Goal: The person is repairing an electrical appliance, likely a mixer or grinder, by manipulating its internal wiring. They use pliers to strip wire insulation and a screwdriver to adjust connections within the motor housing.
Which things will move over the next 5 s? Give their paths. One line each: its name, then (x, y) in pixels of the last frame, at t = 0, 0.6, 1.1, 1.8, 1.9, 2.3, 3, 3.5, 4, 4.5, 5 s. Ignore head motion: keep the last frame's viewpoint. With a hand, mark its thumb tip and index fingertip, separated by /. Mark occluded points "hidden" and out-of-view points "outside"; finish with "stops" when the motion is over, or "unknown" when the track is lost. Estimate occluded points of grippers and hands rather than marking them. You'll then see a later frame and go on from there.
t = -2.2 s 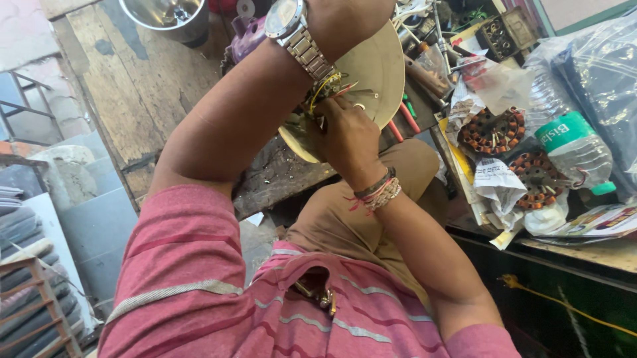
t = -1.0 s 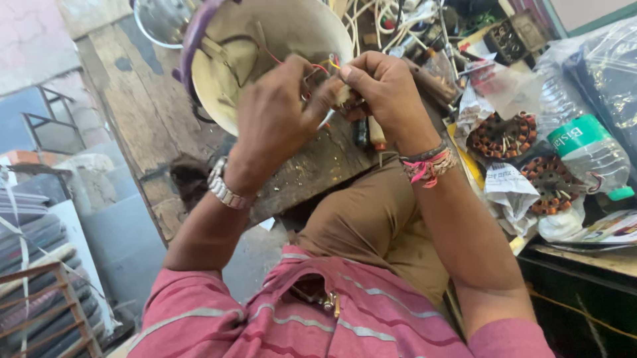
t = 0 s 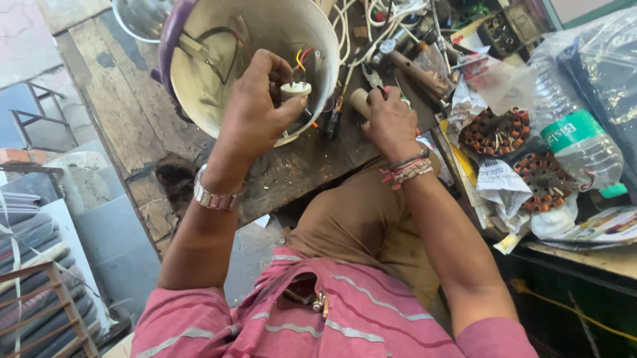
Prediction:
white rotary switch with wires: (295, 92) (290, 96) (287, 101) (285, 92) (287, 93) (292, 100) (291, 102) (285, 99) (291, 101) (311, 120) (321, 117)
long screwdriver with dark and amber handle: (338, 103) (336, 102) (340, 108) (375, 154) (375, 166) (368, 170) (349, 171) (330, 164) (355, 166) (361, 139) (366, 107)
small yellowish oil bottle with red nozzle: (362, 102) (373, 113) stops
left hand: (302, 96)/(285, 72) (303, 105)/(296, 67) (305, 107)/(293, 74) (309, 92)/(303, 65) (313, 98)/(296, 68) (308, 108)/(292, 77) (298, 108)/(289, 72) (287, 97)/(282, 64) (302, 102)/(292, 55) (301, 93)/(304, 84) (276, 78)/(273, 65)
right hand: (369, 119)/(373, 98) (321, 142)/(325, 119) (329, 128)/(343, 111) (390, 172)/(384, 147) (392, 183)/(385, 158) (390, 185)/(375, 166) (368, 182)/(351, 162) (335, 187)/(336, 152) (360, 186)/(361, 155) (328, 155)/(354, 137) (353, 124)/(368, 105)

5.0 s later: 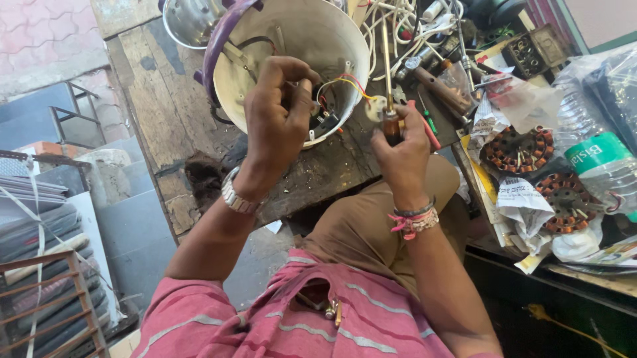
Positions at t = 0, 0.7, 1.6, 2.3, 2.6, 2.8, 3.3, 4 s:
long screwdriver with dark and amber handle: (390, 111) (348, 125) (364, 173) (364, 173) (367, 171) (383, 164) (378, 57) (378, 58)
left hand: (305, 80)/(303, 68) (304, 112)/(308, 104) (308, 108)/(316, 102) (309, 108)/(318, 103) (310, 109)/(319, 103) (310, 109)/(318, 104) (312, 114)/(319, 109) (311, 109)/(319, 105)
right hand: (373, 129)/(390, 111) (331, 139)/(346, 125) (344, 184)/(357, 176) (344, 183)/(358, 175) (346, 182)/(360, 174) (361, 165)/(374, 162) (349, 75)/(365, 72) (354, 75)/(369, 69)

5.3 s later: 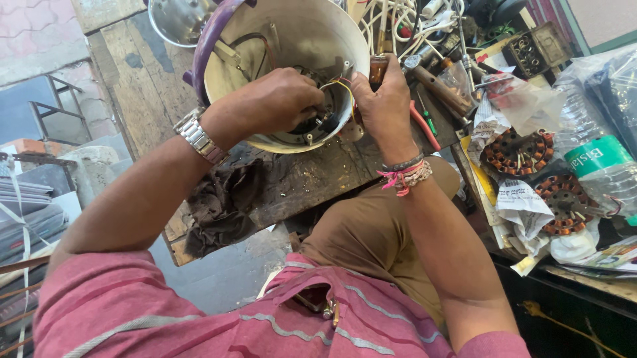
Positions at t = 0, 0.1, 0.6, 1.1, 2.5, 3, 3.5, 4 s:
white rotary switch with wires: (351, 131) (351, 131) (351, 131) (351, 131) (351, 131) (351, 131) (345, 143) (321, 97)
long screwdriver with dark and amber handle: (379, 57) (380, 57) (401, 74) (376, 188) (384, 180) (395, 181) (394, 180) (389, 178)
left hand: (313, 115)/(315, 111) (312, 115)/(313, 111) (318, 106)/(322, 99) (358, 157)/(349, 134) (369, 111)/(349, 75) (375, 179)/(364, 139) (364, 144)/(355, 134) (342, 107)/(335, 87)
right hand: (355, 74)/(369, 65) (356, 73)/(370, 64) (376, 88)/(382, 85) (365, 194)/(374, 183) (370, 189)/(374, 179) (380, 189)/(382, 178) (377, 190)/(379, 178) (375, 187)/(377, 175)

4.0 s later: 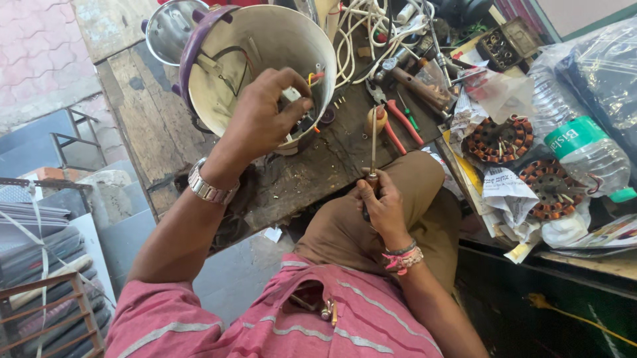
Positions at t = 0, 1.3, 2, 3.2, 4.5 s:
long screwdriver with dark and amber handle: (372, 173) (342, 170) (341, 167) (350, 166) (347, 172)
left hand: (312, 106)/(304, 87) (302, 117)/(294, 86) (296, 110)/(293, 88) (314, 115)/(304, 90) (274, 68)/(287, 85)
right hand: (359, 183)/(361, 171) (360, 177)/(336, 165) (351, 176)/(336, 158) (365, 178)/(348, 157) (354, 190)/(347, 164)

